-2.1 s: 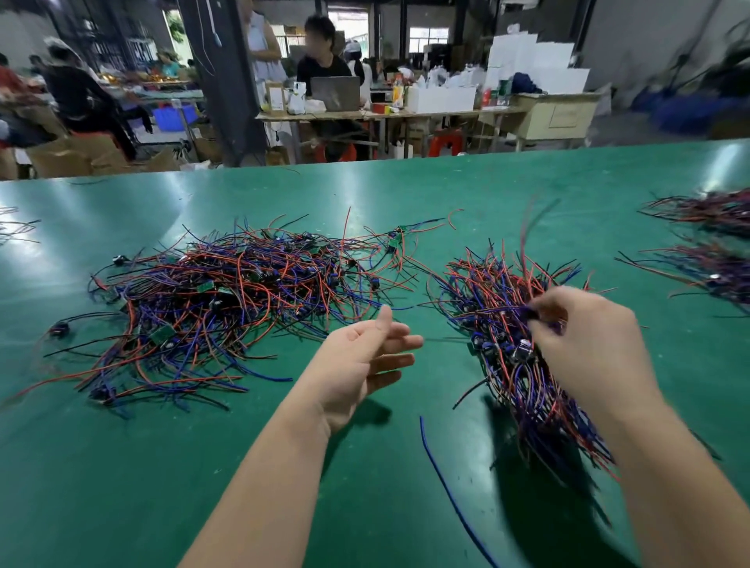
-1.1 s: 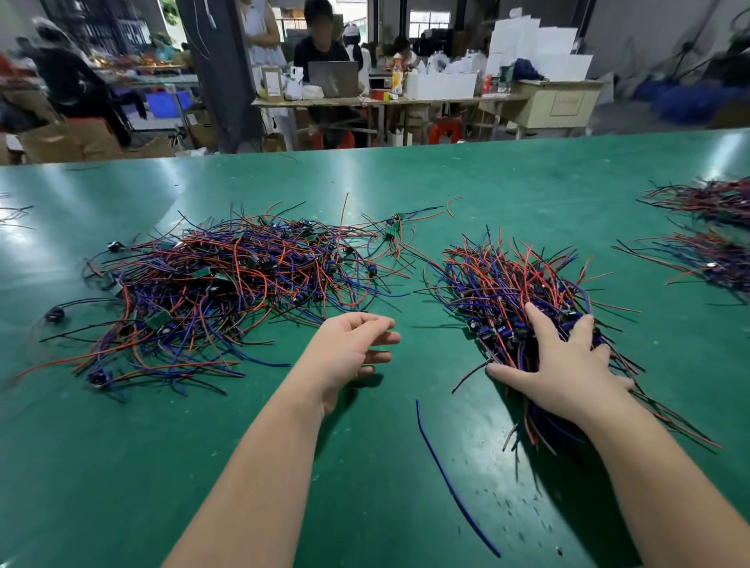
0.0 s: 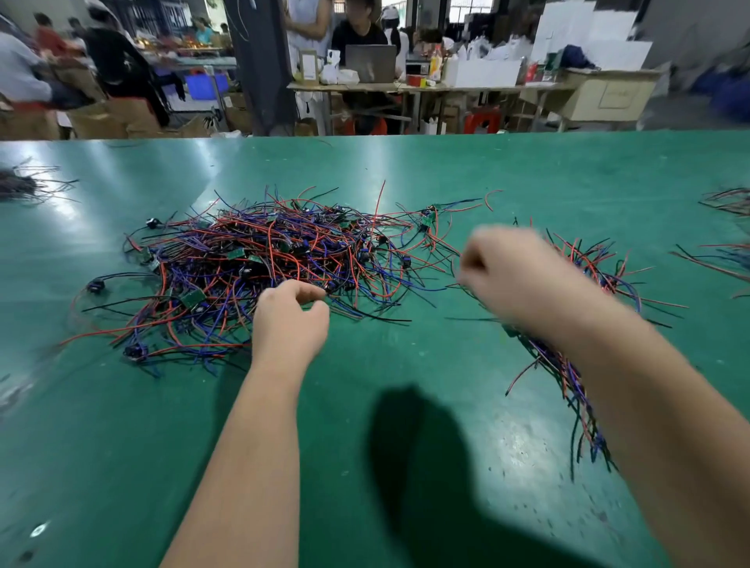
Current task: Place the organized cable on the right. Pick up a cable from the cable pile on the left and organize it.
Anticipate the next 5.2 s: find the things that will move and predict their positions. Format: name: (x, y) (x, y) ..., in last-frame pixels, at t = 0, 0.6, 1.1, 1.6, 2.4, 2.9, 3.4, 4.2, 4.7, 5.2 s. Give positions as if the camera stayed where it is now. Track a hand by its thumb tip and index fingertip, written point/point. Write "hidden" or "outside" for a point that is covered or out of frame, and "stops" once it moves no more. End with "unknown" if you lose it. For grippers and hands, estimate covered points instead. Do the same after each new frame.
green circuit board with red wire: hidden hidden hidden (408, 246) (365, 256) (395, 201) (408, 238) stops
multicolored cable with small module: hidden hidden hidden (423, 307) (424, 360) (422, 359) (425, 330) (441, 281) (491, 266) (466, 257)
left hand: (314, 300)/(323, 292) (310, 318)/(295, 307) (399, 307)/(400, 312) (369, 270)/(392, 301) (390, 262)/(391, 282) (431, 377)/(429, 348) (410, 338)/(411, 308) (403, 269)/(374, 246) (389, 331)/(439, 296) (401, 279)/(424, 297)
right hand: (461, 267)/(471, 280) (431, 313)/(419, 296) (428, 286)/(417, 300) (454, 282)/(456, 264) (420, 314)/(418, 295) (450, 194)/(445, 187) (404, 346)/(406, 341) (430, 299)/(422, 284) (486, 258)/(489, 266) (465, 264)/(441, 262)

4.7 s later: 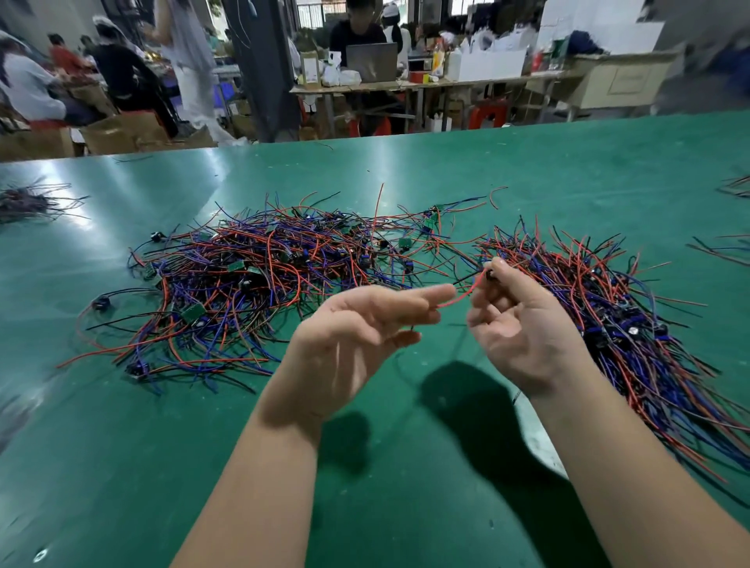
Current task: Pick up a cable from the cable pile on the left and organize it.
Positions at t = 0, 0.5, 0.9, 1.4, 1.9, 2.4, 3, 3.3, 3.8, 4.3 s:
multicolored cable with small module: (487, 275) (457, 270) (417, 312) (446, 327) (465, 379) (406, 289) (342, 266) (333, 273) (393, 282) (448, 302)
left hand: (381, 348)/(431, 310) (395, 291)/(421, 307) (413, 312)/(425, 321) (445, 332)/(446, 336) (462, 390)/(475, 380) (398, 291)/(389, 277) (349, 268)/(339, 262) (342, 273)/(324, 272) (401, 281)/(378, 271) (452, 308)/(437, 289)
right hand: (486, 263)/(488, 272) (460, 273)/(437, 271) (408, 335)/(404, 301) (433, 308)/(439, 310) (477, 270)/(485, 273) (453, 315)/(442, 299) (453, 297)/(436, 270) (410, 305)/(383, 335) (428, 282)/(398, 304) (452, 286)/(448, 284)

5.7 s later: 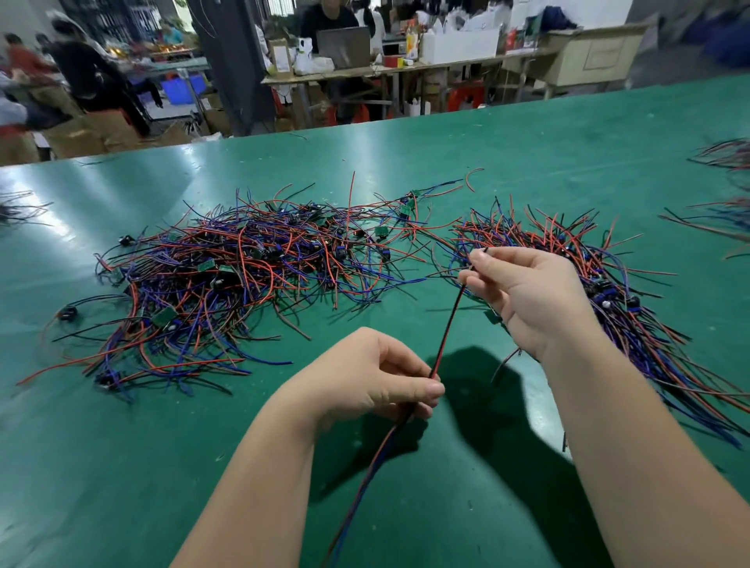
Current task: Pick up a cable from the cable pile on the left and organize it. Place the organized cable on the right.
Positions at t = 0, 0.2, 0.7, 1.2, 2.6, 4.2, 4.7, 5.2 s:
multicolored cable with small module: (429, 381) (414, 384) (389, 329) (412, 280) hidden hidden hidden hidden
multicolored cable with small module: hidden hidden hidden hidden (336, 297) (326, 327) (414, 237) (366, 273)
left hand: (441, 389)/(437, 389) (428, 386)/(422, 389) (378, 296)/(402, 310) (378, 270)/(404, 267) (345, 290)/(343, 281) (439, 332)/(435, 337) (399, 285)/(403, 297) (378, 270)/(394, 276)
right hand: (471, 255)/(478, 257) (495, 241)/(498, 234) (383, 320)/(376, 312) (401, 287)/(401, 270) (403, 282)/(388, 290) unknown

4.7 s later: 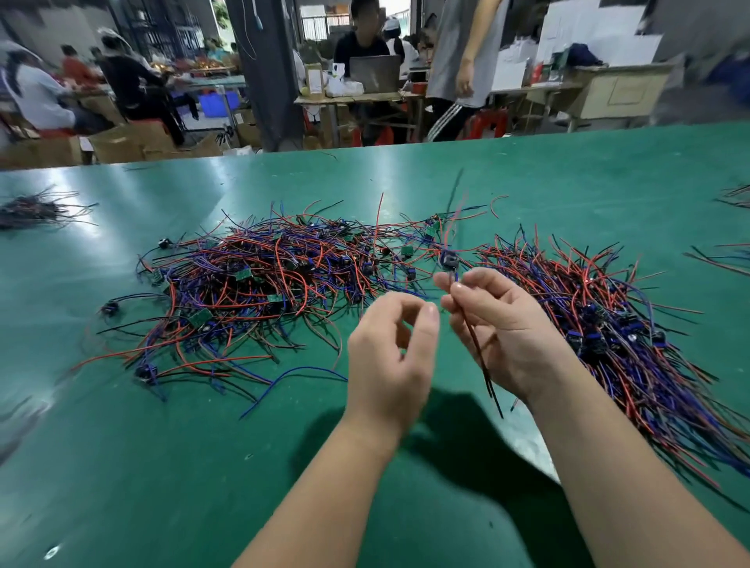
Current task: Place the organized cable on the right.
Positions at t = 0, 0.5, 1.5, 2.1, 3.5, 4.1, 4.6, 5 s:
multicolored cable with small module: (449, 260) (400, 291) (453, 428) (365, 288) (462, 400) (418, 348) (570, 276) hidden
left hand: (434, 305)/(435, 316) (411, 289)/(427, 295) (466, 424)/(483, 410) (357, 265)/(356, 285) (469, 415)/(455, 406) (425, 334)/(421, 345) (326, 318)/(311, 294) (302, 329)/(307, 330)
right hand: (451, 294)/(465, 283) (419, 306)/(426, 312) (489, 274)/(499, 281) (432, 339)/(426, 319) (461, 296)/(475, 293) (423, 328)/(416, 315) (563, 280)/(553, 269) (495, 290)/(492, 275)

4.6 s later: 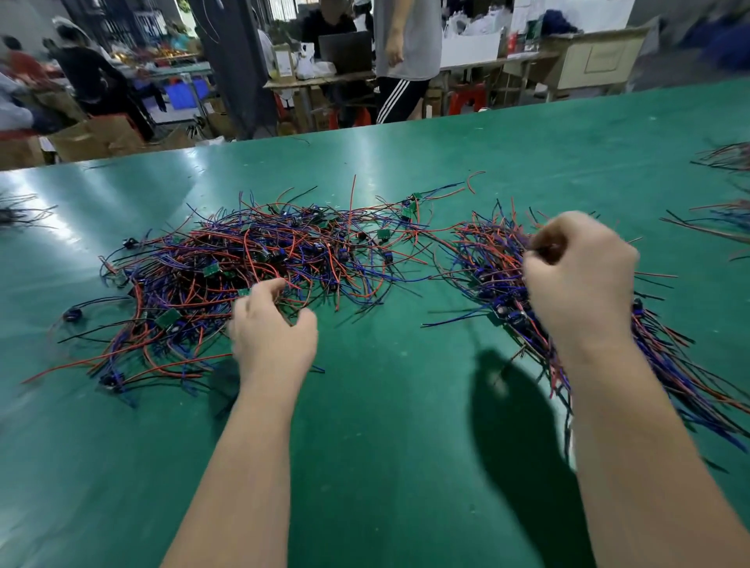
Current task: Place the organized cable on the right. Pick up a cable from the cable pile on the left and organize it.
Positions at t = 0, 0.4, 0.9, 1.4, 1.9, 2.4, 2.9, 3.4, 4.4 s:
multicolored cable with small module: hidden hidden hidden (266, 279) (411, 310) (397, 279) (410, 278) (401, 300) (443, 312)
left hand: (299, 309)/(283, 285) (277, 322)/(283, 322) (289, 324)/(272, 310) (250, 272)/(271, 262) (422, 313)/(421, 354) (388, 285)/(396, 287) (279, 294)/(282, 326) (380, 300)/(381, 275) (312, 293)/(316, 263)
right hand: (537, 253)/(526, 242) (469, 267)/(466, 252) (412, 302)/(406, 294) (404, 303)/(392, 302) (420, 274)/(406, 266) (436, 263)/(420, 247) (464, 258)/(454, 250) (469, 270)/(459, 269) (500, 230)/(498, 258)

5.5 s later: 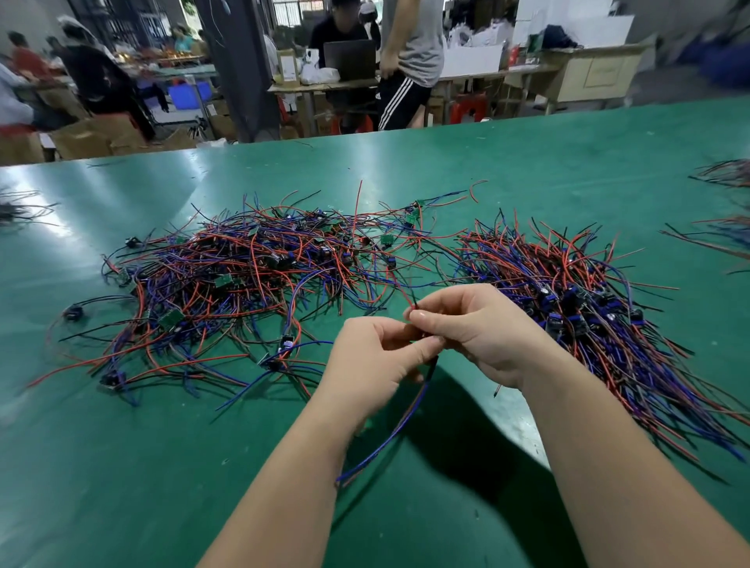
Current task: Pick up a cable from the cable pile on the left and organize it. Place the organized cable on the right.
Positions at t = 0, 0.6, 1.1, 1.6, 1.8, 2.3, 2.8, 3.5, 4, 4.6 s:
multicolored cable with small module: (429, 343) (455, 376) (447, 393) (384, 291) (429, 299) (445, 339) (453, 378) (554, 246) hidden hidden
multicolored cable with small module: (287, 344) (287, 344) (287, 344) (287, 344) (287, 344) (287, 344) (287, 344) (328, 330) (374, 313) (424, 305)
left hand: (440, 341)/(441, 344) (475, 390)/(463, 385) (466, 403)/(470, 400) (413, 292)/(374, 291) (456, 318)/(424, 297) (450, 333)/(445, 328) (461, 374)/(450, 370) (348, 327)/(342, 305) (386, 284)/(400, 251) (431, 288)/(407, 281)
right hand: (406, 317)/(408, 319) (487, 252)/(489, 241) (486, 246)/(473, 268) (418, 299)/(401, 292) (432, 273)/(426, 271) (435, 274)/(442, 281) (508, 231)/(500, 243) (537, 259)/(556, 219) (410, 294)/(401, 335) (424, 278)/(420, 277)

